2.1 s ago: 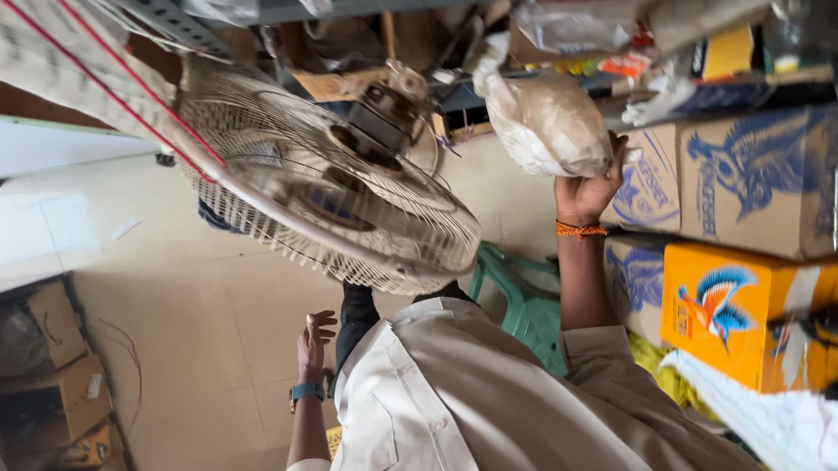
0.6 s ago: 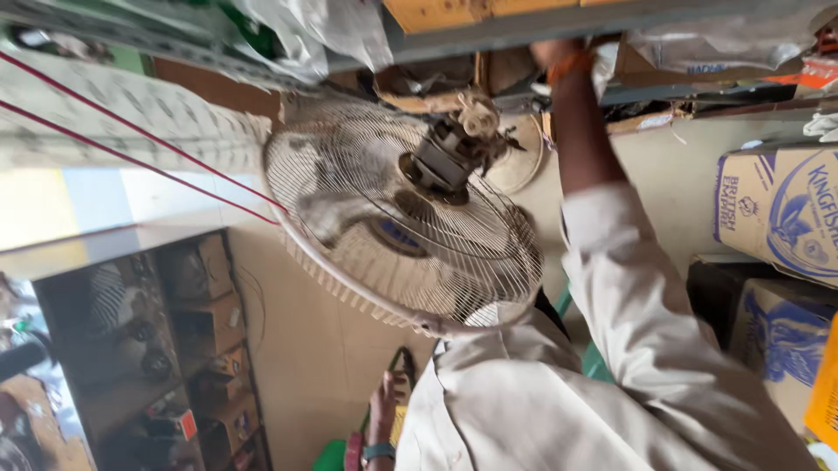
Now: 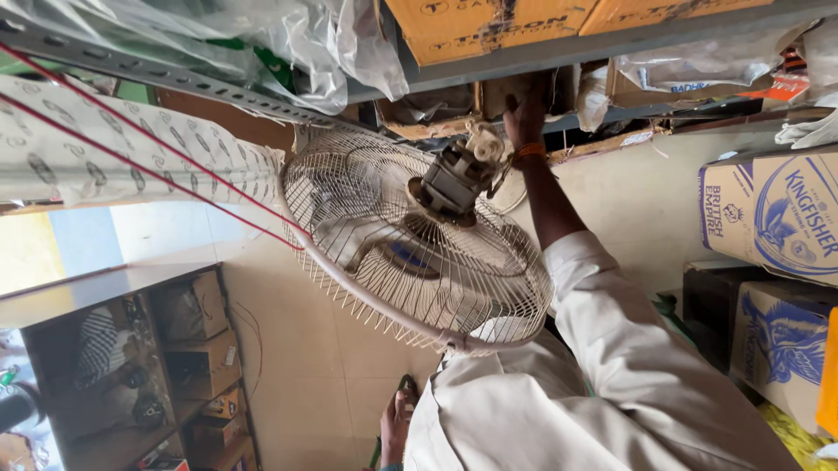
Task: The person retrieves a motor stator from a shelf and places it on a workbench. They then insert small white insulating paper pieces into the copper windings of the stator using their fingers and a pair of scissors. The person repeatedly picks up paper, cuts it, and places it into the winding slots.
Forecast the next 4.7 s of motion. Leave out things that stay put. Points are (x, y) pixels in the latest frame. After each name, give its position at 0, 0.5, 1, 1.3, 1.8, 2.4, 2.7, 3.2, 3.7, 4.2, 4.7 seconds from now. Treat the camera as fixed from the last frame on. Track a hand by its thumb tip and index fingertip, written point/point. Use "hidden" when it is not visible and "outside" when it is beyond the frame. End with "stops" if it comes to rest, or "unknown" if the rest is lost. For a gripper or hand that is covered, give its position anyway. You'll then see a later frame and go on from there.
white plastic bag of insulating pieces: hidden hidden (503, 115) (494, 112) (503, 103) (521, 103) (571, 104) (425, 214) (324, 290) outside outside
left hand: (401, 382)/(411, 379) (396, 375)/(414, 374) (399, 365)/(418, 364) (405, 372)/(422, 370) (413, 364)/(428, 364) (421, 359)/(440, 357) (419, 345)/(440, 343) (368, 381)/(387, 372) (340, 435)/(350, 431) (273, 463)/(281, 455) outside
right hand: (506, 79)/(544, 46) (497, 65)/(507, 59) (489, 78)/(548, 36) (488, 66)/(536, 34) (494, 63)/(504, 61) (532, 111)/(540, 100) (582, 158)/(597, 148) (449, 247)/(442, 236) (333, 295)/(320, 291) (55, 462)/(48, 461) outside

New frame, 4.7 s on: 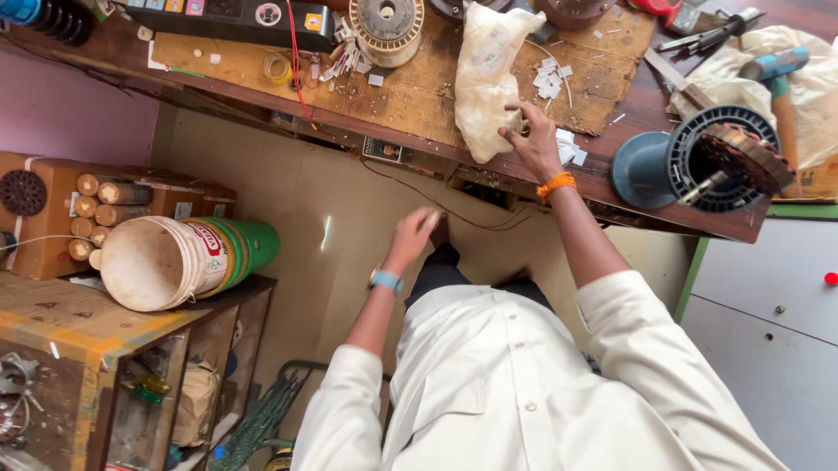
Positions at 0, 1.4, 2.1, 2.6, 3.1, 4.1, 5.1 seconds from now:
white plastic bag of insulating pieces: (488, 81) (491, 84) (510, 91) (509, 92) (508, 93) (509, 108) (509, 108)
small white insulating paper piece: hidden hidden hidden hidden hidden (577, 156) (621, 196)
left hand: (437, 213)/(436, 208) (476, 125)/(473, 121) (538, 132)/(546, 113) (530, 126)/(534, 115) (536, 124)/(545, 108) (577, 158)/(575, 155) (616, 199)/(629, 186)
right hand: (495, 133)/(503, 105) (516, 111)/(513, 103) (559, 131)/(550, 126) (553, 128)/(541, 126) (549, 113)/(537, 121) (588, 162)/(589, 155) (634, 200)/(677, 168)

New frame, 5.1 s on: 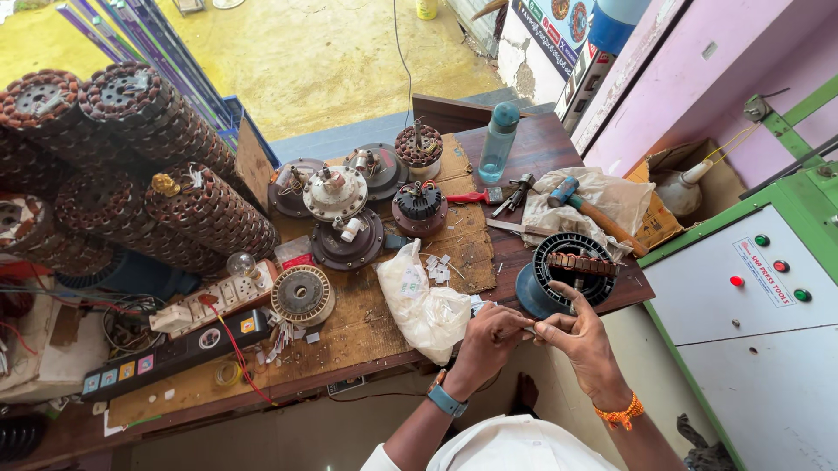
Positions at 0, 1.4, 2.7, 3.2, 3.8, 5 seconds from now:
small white insulating paper piece: (530, 330) (659, 300) (588, 281) (593, 281) (601, 253) (600, 280)
left hand: (528, 335)/(527, 323) (568, 288)/(568, 245) (581, 280)/(584, 243) (586, 274)/(586, 248) (581, 264)/(581, 242) (588, 287)/(584, 261)
right hand: (541, 327)/(552, 288) (666, 301)/(665, 298) (585, 287)/(592, 285) (591, 277)/(599, 276) (602, 254)/(608, 255) (602, 278)/(609, 273)

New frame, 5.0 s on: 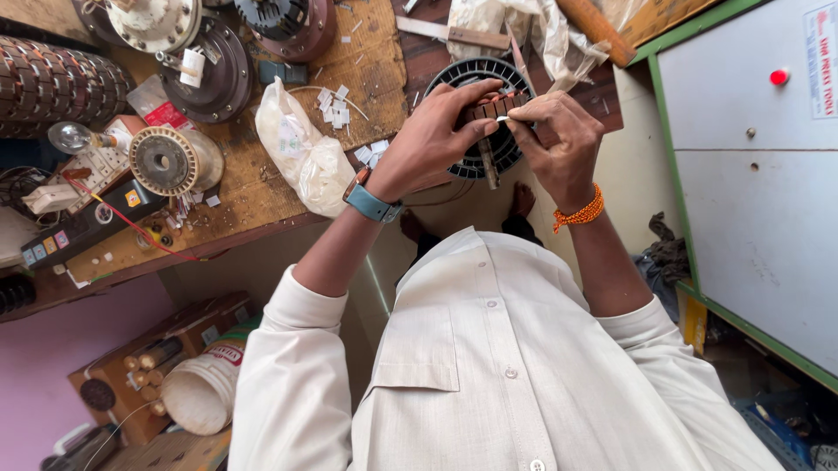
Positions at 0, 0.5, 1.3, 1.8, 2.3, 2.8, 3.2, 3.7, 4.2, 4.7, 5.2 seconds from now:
copper-wound motor stator: (495, 109) (498, 106) (501, 99) (503, 95) (494, 140) (488, 141) (491, 138) stops
small white insulating paper piece: (503, 119) (499, 117) (497, 117) (496, 116) (492, 166) (492, 165) (492, 164) (492, 163) (495, 167) hidden hidden
left hand: (494, 126)/(498, 81) (492, 127)/(497, 88) (494, 120)/(500, 82) (495, 116)/(503, 82) (485, 170)/(498, 114) (498, 174)/(481, 136) (503, 170)/(483, 140) (508, 168)/(488, 139) (505, 163)/(484, 135) (480, 164)/(489, 134) (477, 157)/(484, 127)
right hand: (507, 116)/(515, 109) (498, 122)/(506, 117) (505, 121)/(502, 116) (513, 123)/(504, 109) (497, 155)/(510, 127) (496, 173)/(506, 133) (500, 170)/(512, 134) (501, 167)/(513, 135) (499, 163)/(511, 131) (560, 126)/(556, 122) (535, 91)/(541, 82)

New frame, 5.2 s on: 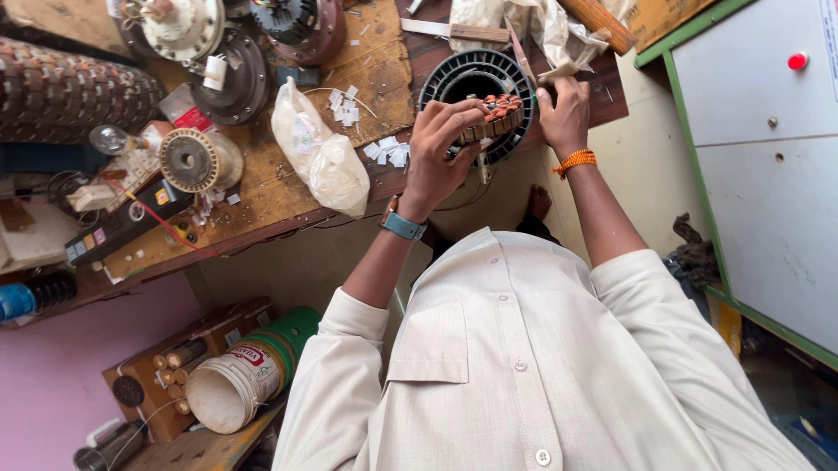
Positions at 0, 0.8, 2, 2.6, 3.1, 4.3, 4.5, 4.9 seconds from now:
copper-wound motor stator: (491, 120) (489, 120) (485, 113) (479, 115) (474, 116) (482, 118) stops
steel scissors: (524, 60) (516, 51) (560, 52) (560, 56) (560, 56) hidden hidden hidden
green-handled screwdriver: hidden hidden hidden hidden outside (535, 33) (528, 38) (519, 37)
left hand: (479, 147)/(482, 115) (477, 151)/(481, 118) (490, 144)/(496, 137) (491, 159)/(490, 149) (480, 158)/(460, 146) (537, 131)/(455, 118) stops
right hand: (540, 87)/(545, 78) (517, 69)/(520, 53) (589, 78)/(593, 55) (562, 79)/(555, 60) outside (519, 61)/(520, 20) (512, 71)/(501, 8) (504, 73)/(490, 23)

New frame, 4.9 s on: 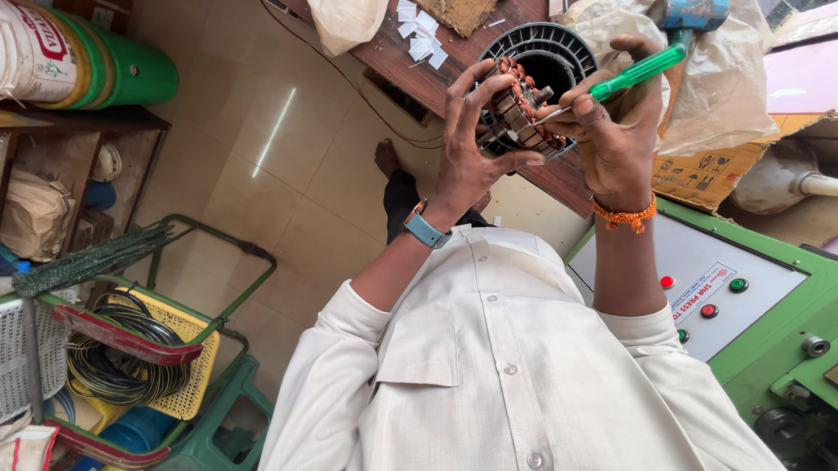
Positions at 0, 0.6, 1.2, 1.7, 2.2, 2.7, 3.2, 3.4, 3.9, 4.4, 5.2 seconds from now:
copper-wound motor stator: (521, 107) (522, 108) (526, 106) (516, 100) (520, 95) (519, 91) (518, 99) (525, 93) (536, 85) stops
small white insulating paper piece: (509, 127) (509, 127) (509, 127) (509, 127) (509, 127) (510, 124) (511, 121) (511, 120) (523, 112) (522, 109) (525, 105)
steel scissors: hidden hidden hidden (597, 125) (605, 170) (567, 255) (518, 200) (536, 181) (573, 166) (578, 156) (586, 149)
green-handled screwdriver: (619, 82) (617, 79) (635, 60) hidden hidden hidden hidden hidden hidden hidden hidden
left hand: (541, 166)/(507, 77) (539, 170)/(506, 74) (533, 159)/(500, 55) (471, 140)/(470, 130) (493, 135)/(500, 127) (490, 122)/(490, 112) (485, 120)/(485, 120) (496, 110)/(503, 111) (508, 107)/(518, 105) (514, 108)/(525, 105) (521, 105)/(528, 104)
right hand: (581, 95)/(616, 41) (569, 97)/(606, 68) (603, 77)/(625, 49) (604, 145)/(613, 135) (598, 205)/(636, 168) (561, 283)/(557, 253) (532, 275)/(520, 238) (545, 254)/(531, 222) (580, 244)/(563, 215) (589, 231)/(575, 208) (598, 220)/(588, 201)

